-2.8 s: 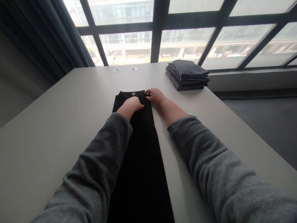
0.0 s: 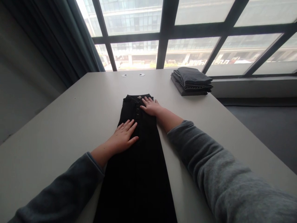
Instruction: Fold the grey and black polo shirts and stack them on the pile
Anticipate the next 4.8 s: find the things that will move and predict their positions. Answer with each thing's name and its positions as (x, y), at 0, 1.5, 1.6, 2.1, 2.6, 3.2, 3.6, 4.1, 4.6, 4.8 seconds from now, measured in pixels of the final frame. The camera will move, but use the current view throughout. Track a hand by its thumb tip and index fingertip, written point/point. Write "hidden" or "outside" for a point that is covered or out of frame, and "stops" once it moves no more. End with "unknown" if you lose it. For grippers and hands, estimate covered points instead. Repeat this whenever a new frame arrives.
black polo shirt: (138, 152) (133, 188) (133, 188) (132, 192) (134, 190) (136, 191) (138, 150) (136, 156) (137, 158) (137, 152)
left hand: (137, 137)/(137, 124) outside outside outside outside outside (106, 173)/(108, 166) (120, 195)/(124, 186) (134, 217)/(140, 197) (140, 194)/(141, 172)
right hand: (140, 106)/(141, 100) outside outside outside outside outside (168, 167)/(161, 162) (159, 194)/(149, 180) (160, 209)/(147, 186) (156, 196)/(157, 167)

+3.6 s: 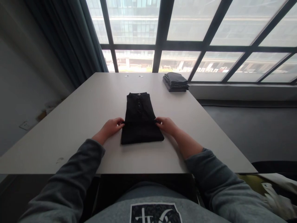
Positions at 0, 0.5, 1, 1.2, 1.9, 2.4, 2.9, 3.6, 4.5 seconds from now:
black polo shirt: (141, 119) (140, 120) (140, 120) (140, 120) (141, 122) (141, 128) (142, 129) (142, 123) (142, 128)
left hand: (124, 125)/(124, 124) (133, 133)/(134, 130) (140, 140)/(143, 135) (142, 137)/(143, 128) (127, 112)/(127, 109) (130, 98)/(128, 97) (133, 94)/(128, 89) (133, 93)/(131, 88) (137, 105)/(138, 101)
right hand: (157, 124)/(154, 122) (152, 133)/(147, 127) (152, 139)/(146, 131) (150, 137)/(151, 126) (155, 113)/(153, 109) (148, 97)/(147, 95) (146, 93)/(148, 89) (147, 92)/(147, 88) (148, 105)/(145, 99)

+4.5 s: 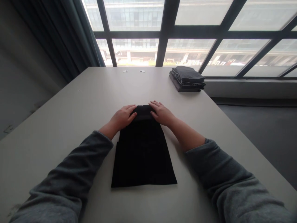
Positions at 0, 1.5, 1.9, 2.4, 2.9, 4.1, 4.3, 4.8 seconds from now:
black polo shirt: (143, 147) (142, 146) (142, 145) (142, 144) (142, 163) (143, 159) (143, 158) (141, 161)
left hand: (136, 114)/(138, 107) (128, 119)/(121, 101) (130, 120)/(129, 110) (126, 122)/(122, 116) (116, 156)/(123, 164) (135, 163)/(136, 146) (127, 154)/(125, 138) (125, 144)/(123, 132)
right hand: (151, 112)/(147, 104) (152, 119)/(154, 112) (152, 120)/(154, 103) (154, 127)/(155, 119) (163, 154)/(154, 157) (152, 160)/(155, 140) (155, 156)/(164, 134) (157, 157)/(152, 139)

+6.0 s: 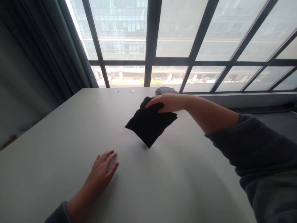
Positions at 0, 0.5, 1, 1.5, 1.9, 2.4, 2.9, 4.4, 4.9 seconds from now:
black polo shirt: (151, 121) (160, 108) (166, 99) (170, 93) stops
left hand: (115, 163)/(117, 154) (114, 164)/(117, 154) (113, 164)/(116, 153) (119, 165)/(121, 152) (127, 154)/(127, 142) (126, 159)/(130, 146) (123, 176)/(127, 159) (122, 182)/(125, 164) (122, 181)/(125, 164)

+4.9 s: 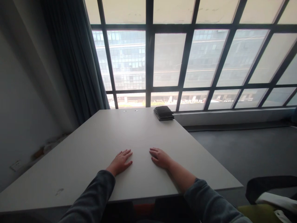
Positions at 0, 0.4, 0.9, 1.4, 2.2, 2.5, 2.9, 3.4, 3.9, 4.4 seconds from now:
left hand: (131, 161)/(133, 153) (131, 161)/(133, 153) (131, 161)/(133, 153) (130, 160)/(132, 153) (131, 151)/(132, 145) (130, 151)/(132, 146) (133, 148)/(134, 142) (134, 147)/(135, 141) (138, 133)/(138, 134) (128, 130)/(127, 131)

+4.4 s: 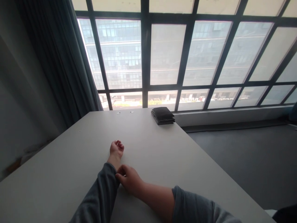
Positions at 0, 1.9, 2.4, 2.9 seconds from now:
black polo shirt: (162, 113) hidden (142, 126) (123, 153)
left hand: (118, 141)/(117, 142) (135, 147)/(135, 144) (140, 144)/(135, 134) unknown

